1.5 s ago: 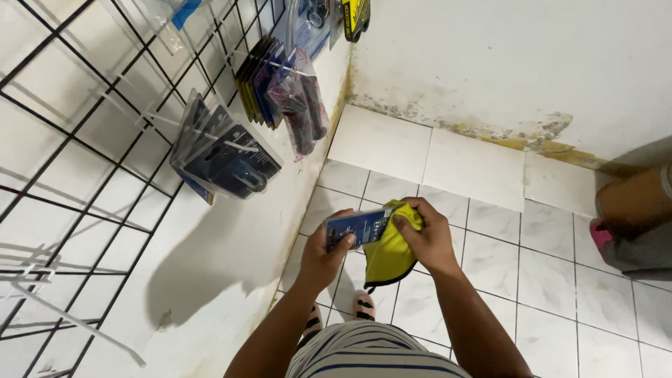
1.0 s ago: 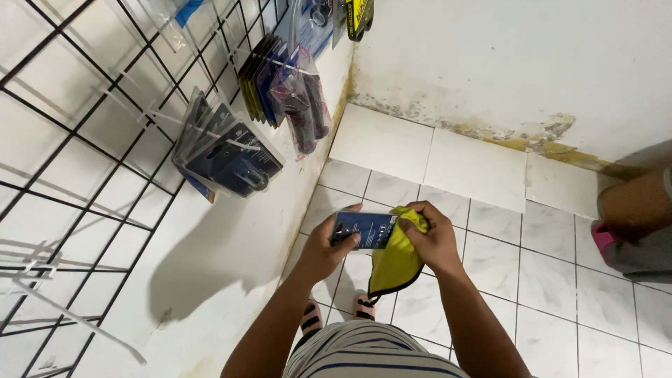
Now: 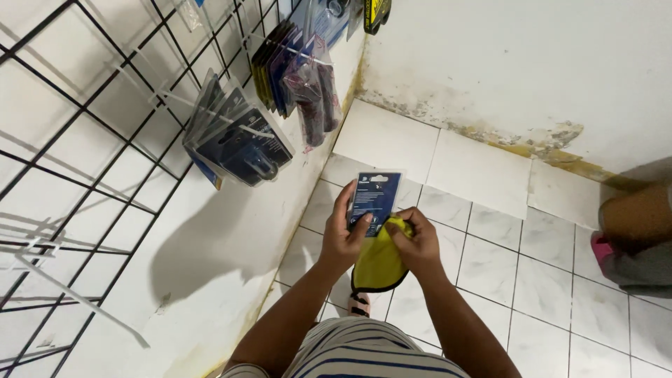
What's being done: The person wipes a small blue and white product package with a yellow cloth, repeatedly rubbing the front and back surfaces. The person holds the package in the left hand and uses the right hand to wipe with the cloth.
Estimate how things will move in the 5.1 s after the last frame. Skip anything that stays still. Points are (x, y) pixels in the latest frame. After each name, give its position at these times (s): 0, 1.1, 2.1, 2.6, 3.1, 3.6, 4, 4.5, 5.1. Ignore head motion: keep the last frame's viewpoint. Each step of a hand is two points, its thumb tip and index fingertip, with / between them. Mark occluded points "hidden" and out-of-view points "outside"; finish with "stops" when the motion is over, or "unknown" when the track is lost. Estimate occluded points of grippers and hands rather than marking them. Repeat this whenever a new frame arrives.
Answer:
blue and white blister package: (374, 204) (376, 220) (377, 220) (368, 202) (381, 214) (379, 214) (379, 218) (369, 205) (366, 204)
yellow cloth with black edging: (380, 258) (400, 246) (403, 243) (389, 268) (402, 258) (401, 266) (399, 256) (385, 274) (384, 273)
left hand: (372, 218)/(356, 182) (374, 236)/(359, 197) (376, 235)/(358, 197) (365, 217)/(337, 182) (378, 231)/(356, 193) (376, 231)/(356, 191) (377, 232)/(356, 192) (365, 219)/(335, 182) (362, 219)/(330, 182)
right hand: (385, 226)/(392, 224) (403, 204)/(412, 200) (407, 200)/(414, 194) (386, 239)/(393, 227) (400, 218)/(408, 207) (398, 231)/(406, 221) (399, 216)/(406, 206) (390, 245)/(398, 234) (395, 241)/(398, 232)

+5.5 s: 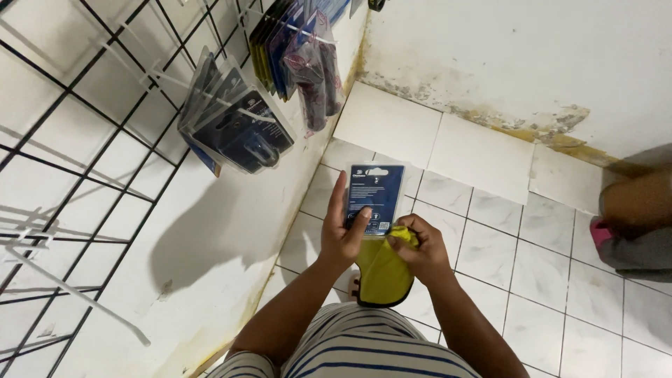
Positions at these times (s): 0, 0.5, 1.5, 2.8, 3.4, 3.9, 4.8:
blue and white blister package: (374, 200) (388, 216) (379, 207) (364, 198) (392, 224) (386, 187) (369, 199)
yellow cloth with black edging: (384, 269) (408, 250) (396, 259) (381, 270) (428, 246) (393, 238) (393, 242)
left hand: (370, 214)/(341, 174) (382, 231)/(369, 191) (374, 222)/(351, 183) (358, 214)/(328, 177) (383, 234)/(391, 200) (376, 215)/(338, 172) (363, 206)/(347, 190)
right hand: (388, 239)/(395, 233) (419, 208)/(425, 203) (401, 221)/(404, 214) (385, 237)/(389, 230) (431, 211)/(436, 203) (427, 203)/(425, 201) (408, 202)/(412, 200)

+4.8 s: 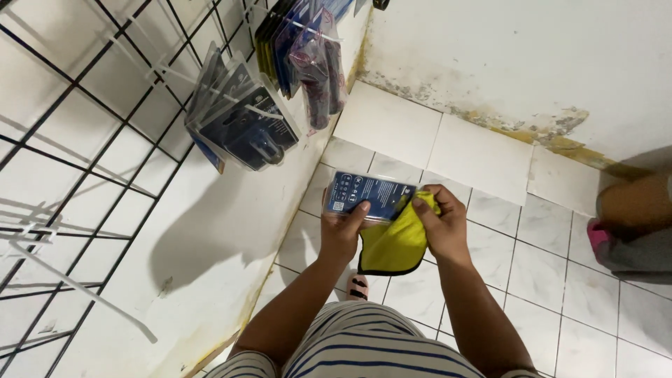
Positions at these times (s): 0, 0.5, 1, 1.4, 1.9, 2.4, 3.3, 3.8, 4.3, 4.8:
blue and white blister package: (371, 196) (369, 193) (371, 198) (371, 191) (382, 184) (382, 191) (381, 196) (391, 207) (374, 193) (392, 207)
yellow cloth with black edging: (395, 239) (389, 252) (393, 244) (378, 257) (378, 257) (395, 246) (392, 258) (416, 234) (385, 263) (414, 238)
left hand: (364, 204)/(348, 188) (360, 201)/(344, 185) (366, 203)/(348, 186) (366, 199)/(339, 181) (374, 204)/(352, 176) (375, 209)/(355, 171) (372, 211)/(356, 174) (381, 222)/(372, 187) (364, 208)/(346, 172) (380, 221)/(372, 187)
right hand: (410, 200)/(414, 197) (398, 218)/(404, 216) (407, 208)/(410, 204) (393, 224)/(397, 225) (398, 218)/(401, 222) (407, 209)/(410, 205) (396, 227)/(401, 221) (420, 195)/(424, 191) (388, 234)/(392, 229) (420, 199)/(425, 195)

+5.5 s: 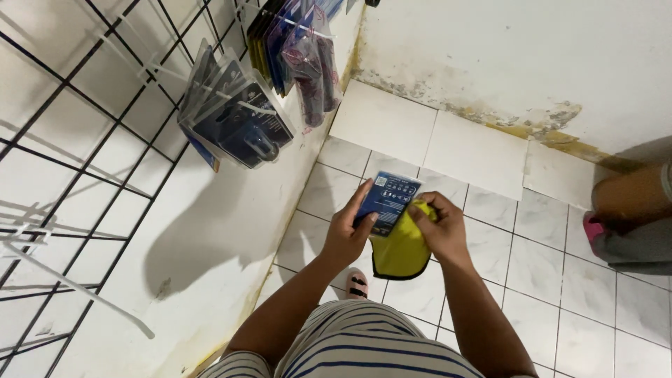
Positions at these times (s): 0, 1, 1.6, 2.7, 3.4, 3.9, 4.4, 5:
blue and white blister package: (386, 204) (370, 199) (375, 202) (376, 199) (381, 178) (390, 173) (386, 186) (369, 184)
yellow cloth with black edging: (403, 245) (401, 248) (404, 246) (394, 254) (380, 270) (386, 201) (382, 200) (389, 225)
left hand: (376, 219)/(372, 185) (357, 202)/(343, 170) (360, 203)/(347, 171) (359, 201)/(348, 164) (348, 183)/(377, 160) (360, 171)/(390, 172) (361, 176)/(384, 179) (340, 172)/(379, 173)
right hand: (407, 210)/(412, 206) (398, 213)/(404, 209) (407, 211)/(409, 206) (401, 221)/(405, 216) (391, 241)/(389, 234) (372, 220)/(374, 192) (380, 198)/(370, 170) (394, 232)/(376, 222)

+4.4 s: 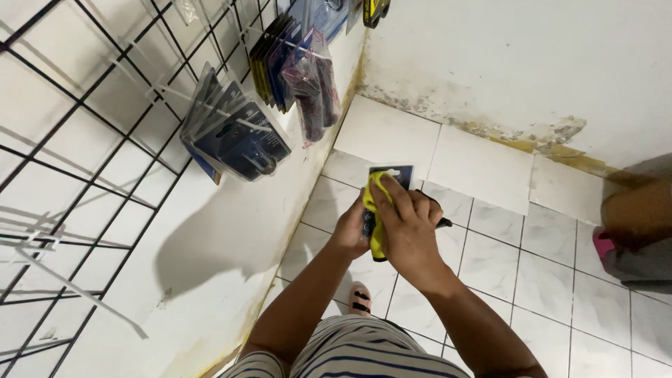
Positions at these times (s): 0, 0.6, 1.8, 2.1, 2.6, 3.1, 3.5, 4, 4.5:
blue and white blister package: (386, 200) (369, 197) (386, 207) (387, 205) (375, 201) (386, 205) (379, 200) (371, 187) (383, 201)
yellow cloth with black edging: (380, 212) (388, 237) (394, 210) (394, 209) (390, 215) (392, 197) (392, 212) (388, 235) (395, 217)
left hand: (361, 190)/(384, 193) (341, 186)/(378, 187) (363, 204)/(382, 204) (364, 205)/(382, 201) (350, 197)/(374, 191) (361, 198)/(386, 201) (380, 230)/(356, 192) (379, 212)/(351, 182) (382, 230)/(366, 198)
right hand: (379, 211)/(369, 184) (393, 244)/(376, 234) (389, 212)/(379, 185) (395, 214)/(384, 178) (387, 221)/(385, 187) (378, 210)/(368, 185) (395, 201)/(387, 171) (387, 234)/(382, 204) (399, 208)/(395, 176)

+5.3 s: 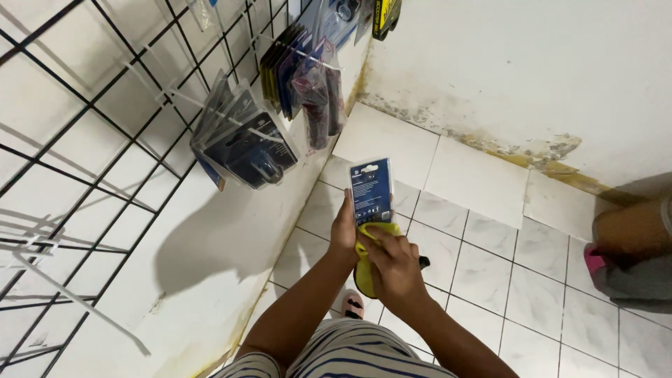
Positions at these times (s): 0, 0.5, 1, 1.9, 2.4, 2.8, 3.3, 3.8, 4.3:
blue and white blister package: (372, 194) (368, 198) (370, 210) (373, 189) (393, 198) (389, 202) (380, 201) (394, 199) (383, 197)
yellow cloth with black edging: (373, 255) (388, 262) (401, 240) (394, 255) (411, 247) (388, 263) (407, 262) (399, 240) (382, 242)
left hand: (354, 194)/(360, 181) (342, 193)/(369, 191) (372, 222)/(334, 184) (341, 188)/(374, 174) (359, 198)/(391, 186) (353, 196)/(387, 180) (349, 200)/(382, 184) (366, 209)/(414, 209) (343, 194)/(395, 210)
right hand: (370, 257)/(358, 235) (419, 229)/(409, 213) (401, 233)/(410, 223) (398, 247)/(398, 229) (380, 252)/(372, 250) (381, 257)/(373, 253) (423, 240)/(424, 232) (388, 247)/(379, 226) (378, 257)/(367, 237)

